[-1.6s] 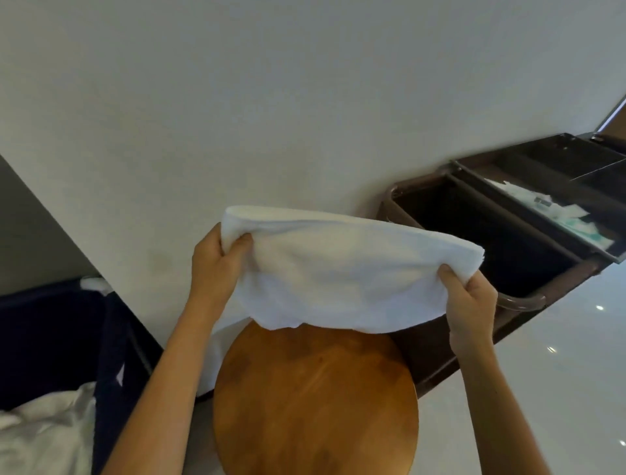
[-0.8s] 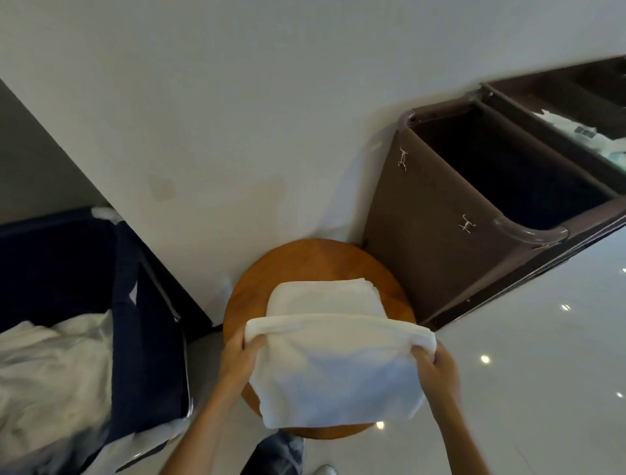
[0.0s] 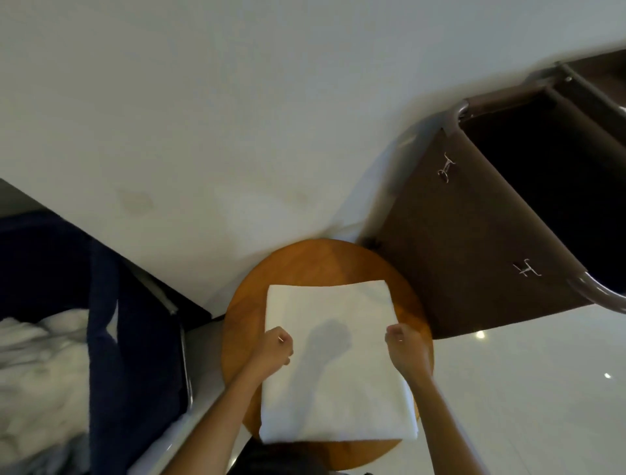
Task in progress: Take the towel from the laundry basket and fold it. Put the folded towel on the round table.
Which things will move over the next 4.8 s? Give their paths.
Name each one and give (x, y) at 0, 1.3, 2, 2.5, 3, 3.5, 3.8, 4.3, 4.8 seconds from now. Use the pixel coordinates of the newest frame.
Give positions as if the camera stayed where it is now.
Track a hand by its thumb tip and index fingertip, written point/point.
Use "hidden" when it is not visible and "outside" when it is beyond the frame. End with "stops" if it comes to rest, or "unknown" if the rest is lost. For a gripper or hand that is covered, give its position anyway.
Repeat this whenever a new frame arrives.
left hand: (289, 339)/(291, 344) outside outside outside outside outside outside outside outside
right hand: (390, 333)/(387, 331) outside outside outside outside outside outside outside outside

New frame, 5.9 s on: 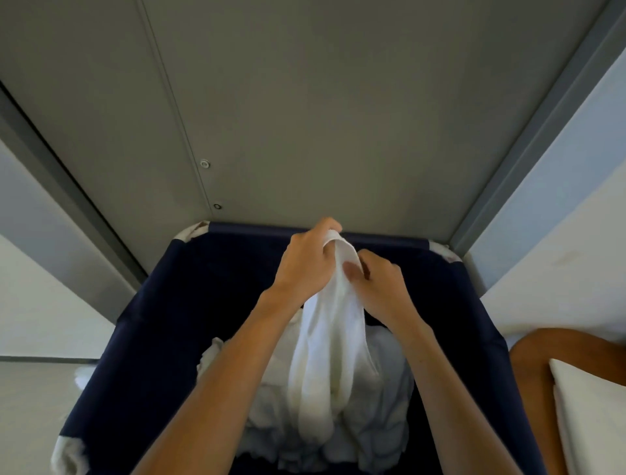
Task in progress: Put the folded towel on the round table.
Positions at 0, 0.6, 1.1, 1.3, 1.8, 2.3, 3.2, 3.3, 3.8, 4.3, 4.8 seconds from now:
white towel: (329, 338) (328, 339) (312, 339) (304, 341) (294, 345) (292, 352) (310, 372) (309, 372) (290, 362) (292, 376) (290, 372)
left hand: (323, 240)/(339, 235) (344, 262)/(342, 256) (323, 250)/(327, 246) (317, 251)/(322, 251) (305, 254)/(308, 253) (300, 264)/(311, 264) (311, 304)/(318, 297) (311, 305)/(314, 298) (272, 303)/(285, 296) (315, 329)/(325, 313) (291, 321)/(296, 318)
right hand: (350, 262)/(356, 278) (355, 255)/(338, 257) (339, 287)/(339, 278) (322, 294)/(322, 286) (308, 324)/(309, 315) (313, 344)/(301, 334) (319, 307)/(308, 297) (319, 316)/(312, 304) (322, 361)/(328, 365) (312, 328)/(310, 329) (322, 339)/(328, 350)

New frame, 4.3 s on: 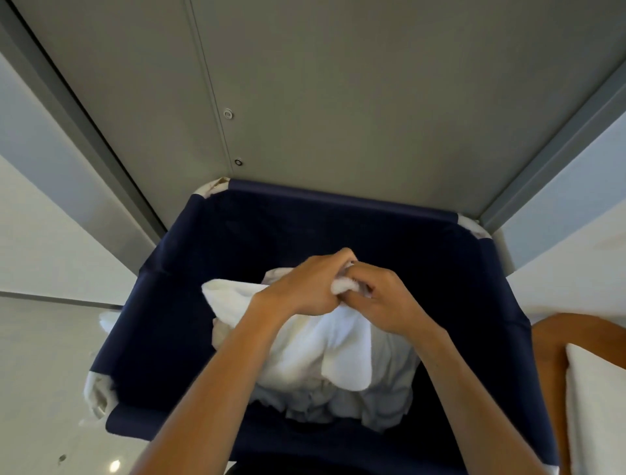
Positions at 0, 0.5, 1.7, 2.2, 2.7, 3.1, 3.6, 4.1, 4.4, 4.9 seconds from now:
white towel: (318, 338) (314, 334) (322, 329) (326, 331) (320, 324) (297, 334) (304, 326) (313, 333) (311, 340) (318, 336)
left hand: (343, 294)/(355, 279) (318, 284)/(324, 282) (316, 293)/(309, 290) (325, 286)/(330, 289) (318, 278)/(313, 279) (314, 283)/(315, 285) (277, 293)/(283, 280) (317, 296)/(318, 297) (344, 289)/(346, 296) (335, 281)/(336, 298)
right hand: (340, 292)/(338, 294) (346, 304)/(352, 315) (374, 279)/(360, 279) (345, 277)/(346, 280) (353, 293)/(360, 315) (307, 311)/(319, 295) (357, 304)/(354, 303) (351, 301)/(349, 301) (352, 291)/(352, 293) (347, 292)/(353, 294)

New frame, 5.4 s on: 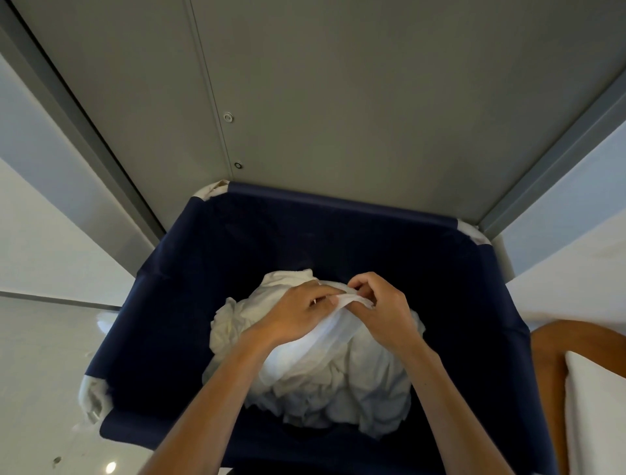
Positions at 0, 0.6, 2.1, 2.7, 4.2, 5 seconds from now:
white towel: (313, 343) (336, 334) (359, 316) (328, 343) (346, 340) (327, 363)
left hand: (337, 299)/(345, 294) (333, 304)/(332, 303) (296, 316)/(290, 326) (334, 293)/(345, 297) (301, 311)/(301, 329) (338, 336)/(344, 337)
right hand: (343, 297)/(348, 292) (356, 294)/(360, 297) (445, 270)/(449, 266) (353, 317)/(355, 317) (397, 313)/(398, 325) (341, 353)/(344, 338)

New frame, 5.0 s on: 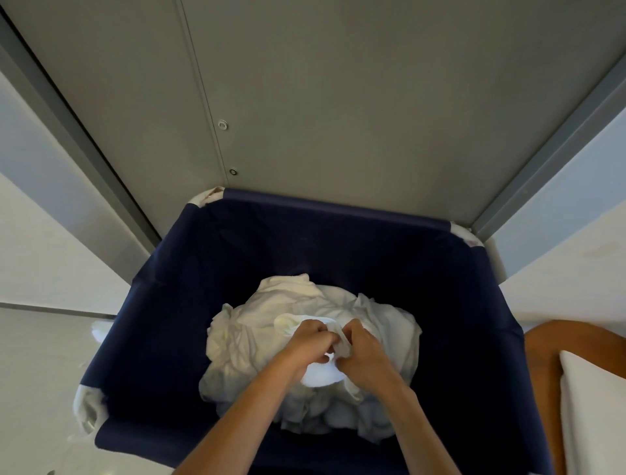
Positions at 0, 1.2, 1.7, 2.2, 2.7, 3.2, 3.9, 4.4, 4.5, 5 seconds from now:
white towel: (323, 367) (351, 343) (342, 311) (334, 256) (340, 276) (335, 295) (437, 287) outside outside outside
left hand: (334, 340)/(339, 340) (296, 348)/(298, 331) (253, 251)/(251, 250) (211, 140)/(222, 134) (222, 174)/(234, 166) (255, 247)/(255, 228) (382, 182)/(387, 177) outside outside outside
right hand: (337, 357)/(340, 341) (404, 330)/(400, 321) (446, 294)/(442, 282) (511, 210)/(516, 188) (469, 240)/(492, 208) (447, 260)/(458, 246) (604, 318)/(611, 314) outside outside outside

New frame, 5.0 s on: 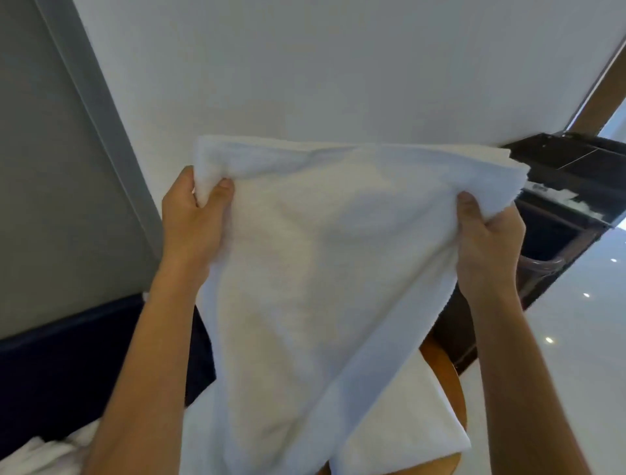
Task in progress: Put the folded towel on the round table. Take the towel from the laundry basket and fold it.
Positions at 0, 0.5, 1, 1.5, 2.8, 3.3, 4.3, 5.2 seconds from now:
white towel: (328, 284) (395, 177) (417, 189) (418, 335) (383, 385) (383, 385) (383, 385) hidden
left hand: (224, 174)/(226, 174) (295, 103)/(295, 100) (337, 141)/(341, 137) (354, 311)/(355, 302) (344, 365)/(347, 369) (370, 424)/(376, 428) outside outside
right hand: (468, 188)/(469, 176) (498, 109)/(496, 108) (512, 148)/(509, 144) (493, 294)/(487, 287) (416, 347)/(414, 352) (409, 395)/(408, 401) outside outside

